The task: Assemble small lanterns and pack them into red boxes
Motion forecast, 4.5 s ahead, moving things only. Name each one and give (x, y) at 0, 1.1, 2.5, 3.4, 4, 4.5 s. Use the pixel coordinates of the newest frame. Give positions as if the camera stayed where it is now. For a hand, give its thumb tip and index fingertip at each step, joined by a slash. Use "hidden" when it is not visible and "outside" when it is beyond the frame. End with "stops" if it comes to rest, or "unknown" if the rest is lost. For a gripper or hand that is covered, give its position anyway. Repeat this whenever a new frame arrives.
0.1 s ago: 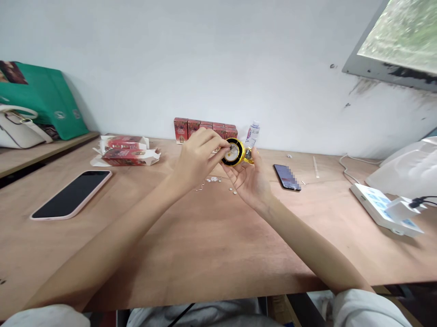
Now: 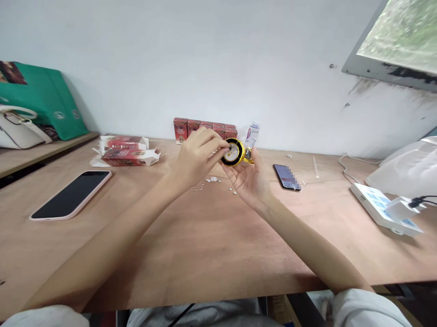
left hand: (227, 148)/(228, 150) (224, 148)/(221, 151) (225, 149)/(222, 154) (224, 149)/(220, 154) (221, 152)/(220, 158) (230, 153)/(224, 140)
right hand: (253, 146)/(235, 146) (253, 146)/(237, 145) (251, 147)/(235, 148) (251, 147)/(235, 148) (248, 150)/(232, 153) (246, 150)/(226, 157)

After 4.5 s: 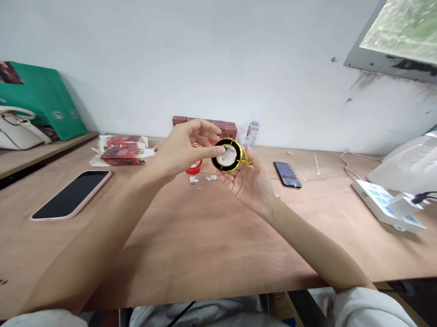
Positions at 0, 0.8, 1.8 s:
left hand: (228, 150)/(222, 138) (230, 154)/(237, 157) (232, 151)/(236, 151)
right hand: (245, 148)/(225, 155) (253, 151)/(230, 156) (256, 147)/(233, 154)

